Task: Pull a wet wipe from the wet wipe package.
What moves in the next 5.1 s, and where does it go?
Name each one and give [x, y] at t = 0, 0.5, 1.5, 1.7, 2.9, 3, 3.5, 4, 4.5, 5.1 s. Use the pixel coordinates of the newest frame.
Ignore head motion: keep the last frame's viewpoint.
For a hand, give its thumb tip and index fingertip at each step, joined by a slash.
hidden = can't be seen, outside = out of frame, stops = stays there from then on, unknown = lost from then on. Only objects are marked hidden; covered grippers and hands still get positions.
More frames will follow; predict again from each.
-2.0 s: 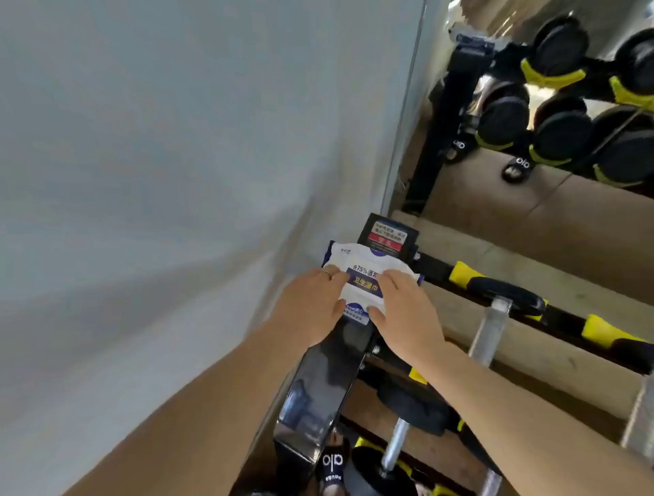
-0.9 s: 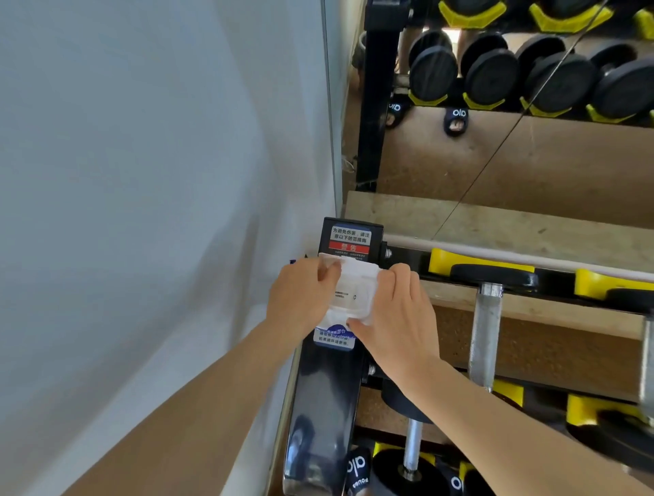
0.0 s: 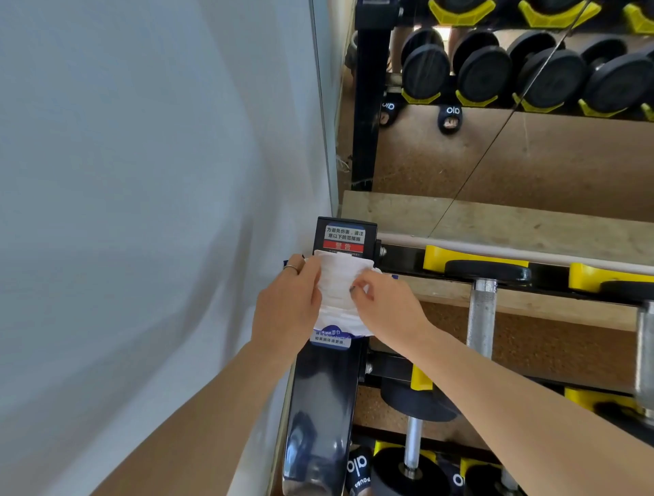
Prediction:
white wet wipe: hidden hidden hidden hidden [330, 289] [327, 293] [297, 277] [274, 341] [279, 348] [285, 358]
left hand: [313, 277]/[313, 268] [333, 297]/[335, 287] [341, 282]/[346, 271] [351, 282]/[358, 261] [330, 282]/[335, 289] [324, 276]/[336, 279] [296, 236]/[289, 250] [309, 300]/[316, 282] [329, 306]/[341, 286] [313, 310]/[323, 297]
right hand: [355, 281]/[351, 287] [357, 299]/[351, 290] [354, 302]/[350, 285] [356, 299]/[350, 283] [350, 303]/[351, 283] [348, 303]/[348, 276] [350, 304]/[350, 284] [364, 302]/[356, 282] [368, 291]/[349, 270] [355, 340]/[335, 291]

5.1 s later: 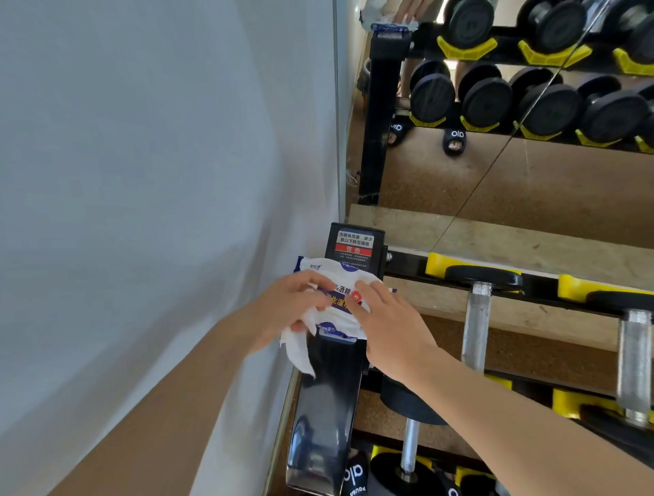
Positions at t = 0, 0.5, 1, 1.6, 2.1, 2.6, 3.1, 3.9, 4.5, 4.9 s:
white wet wipe: [299, 344] [334, 319] [421, 327] [468, 319] [489, 306] [500, 309] [517, 301] [517, 318] [507, 309] [500, 326]
left hand: [326, 302]/[335, 292] [346, 294]/[346, 281] [390, 266]/[402, 272] [477, 259]/[459, 273] [505, 275]/[482, 273] [512, 258]/[496, 267] [497, 287]/[482, 255] [503, 281]/[485, 301] [502, 324]/[509, 252] [491, 308]/[482, 310]
right hand: [361, 334]/[345, 288] [365, 297]/[356, 283] [434, 315]/[429, 327] [484, 331]/[478, 340] [505, 323]/[500, 310] [530, 303]/[505, 293] [551, 274]/[531, 264] [544, 289]/[522, 297] [529, 303]/[520, 258] [512, 326]/[512, 331]

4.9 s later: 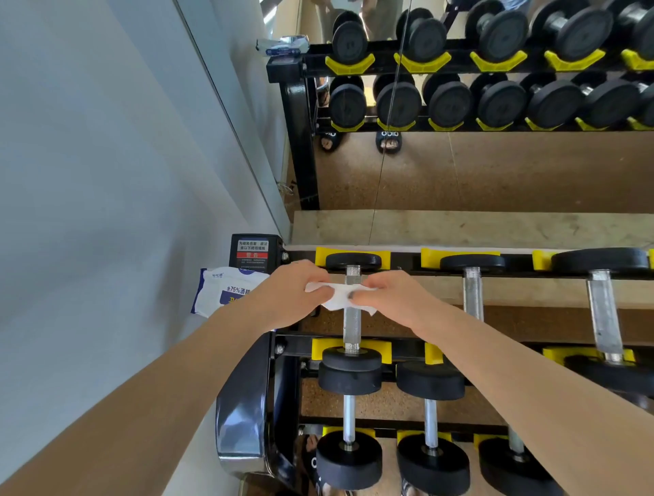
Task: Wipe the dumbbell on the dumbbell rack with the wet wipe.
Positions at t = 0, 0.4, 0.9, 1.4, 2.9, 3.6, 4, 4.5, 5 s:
white wet wipe: [341, 297] [357, 301] [372, 272] [348, 276] [347, 279] [389, 278] [377, 268] [339, 267] [360, 292]
left hand: [330, 284]/[331, 287] [333, 281]/[334, 279] [341, 252]/[349, 248] [341, 252]/[350, 252] [339, 253]/[347, 252] [340, 251]/[348, 249] [341, 250]/[349, 250] [342, 254]/[351, 255] [341, 251]/[348, 250]
right hand: [348, 295]/[351, 299] [363, 298]/[366, 282] [360, 271]/[352, 277] [346, 279]/[344, 265] [342, 292]/[350, 273] [391, 285]/[389, 270] [389, 275]/[378, 261] [350, 282]/[337, 267] [371, 302]/[361, 286]

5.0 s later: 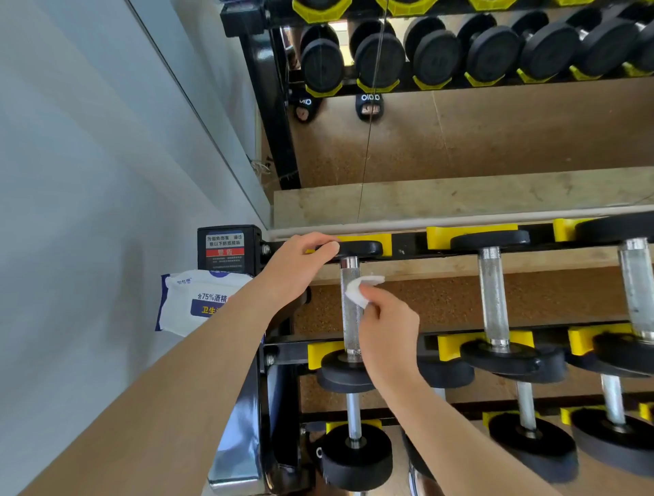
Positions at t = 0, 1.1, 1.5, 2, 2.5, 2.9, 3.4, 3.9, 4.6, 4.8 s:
white wet wipe: [361, 289] [357, 350] [370, 345] [340, 317] [372, 304] [370, 275] [329, 310] [466, 267] [485, 263] [501, 260]
left hand: [334, 241]/[342, 238] [336, 241]/[343, 235] [336, 241]/[344, 237] [335, 241]/[343, 239] [336, 242]/[341, 237] [335, 240]/[342, 235] [335, 241]/[342, 236] [412, 216]/[409, 188] [481, 230]/[483, 233] [485, 229]/[484, 238]
right hand: [376, 301]/[361, 281] [378, 361]/[352, 356] [368, 349]/[368, 370] [346, 321]/[338, 327] [381, 305]/[371, 309] [384, 274]/[373, 280] [337, 319]/[327, 310] [483, 277]/[468, 256] [496, 280]/[492, 262] [511, 263]/[500, 254]

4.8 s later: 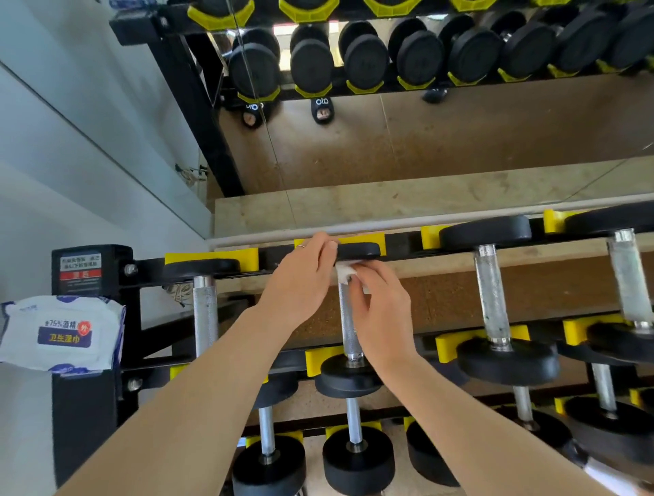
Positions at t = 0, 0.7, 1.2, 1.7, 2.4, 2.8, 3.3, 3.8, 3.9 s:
white wet wipe: [347, 273] [350, 278] [370, 291] [335, 292] [365, 346] [344, 365] [366, 353] [361, 362] [374, 338]
right hand: [354, 277]/[349, 267] [345, 278]/[341, 272] [378, 296]/[368, 287] [343, 297]/[336, 291] [373, 341]/[364, 357] [356, 354]/[346, 358] [376, 345]/[366, 350] [374, 346]/[371, 362] [388, 330]/[378, 339]

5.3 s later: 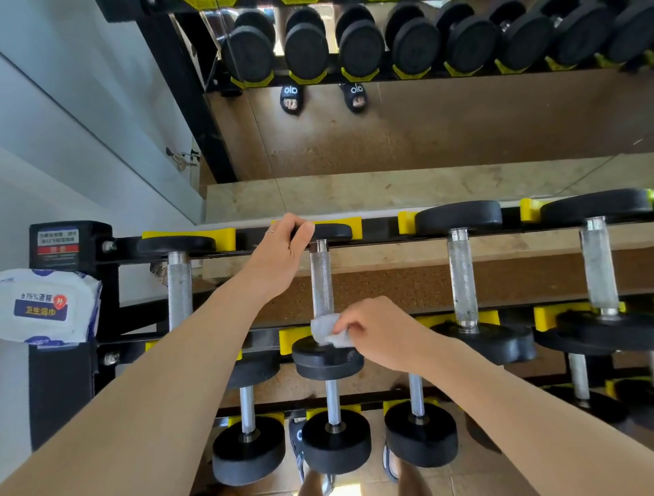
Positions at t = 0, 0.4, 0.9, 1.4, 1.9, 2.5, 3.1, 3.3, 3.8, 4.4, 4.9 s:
white wet wipe: [329, 330] [322, 321] [443, 255] [471, 245] [448, 263] [459, 297] [488, 293] [455, 334] [474, 320] [456, 306] [491, 246]
left hand: [310, 223]/[312, 241] [313, 216]/[309, 234] [465, 199]/[462, 188] [463, 202]/[468, 214] [462, 204]/[458, 204] [462, 201]/[464, 213] stops
right hand: [351, 323]/[331, 324] [344, 315]/[323, 310] [463, 268]/[446, 245] [475, 253]/[470, 242] [460, 282]/[440, 263] [481, 290]/[457, 289] [499, 299]/[492, 310] [481, 323]/[448, 321] [496, 316]/[479, 328] [468, 310]/[463, 323] [494, 242]/[482, 255]

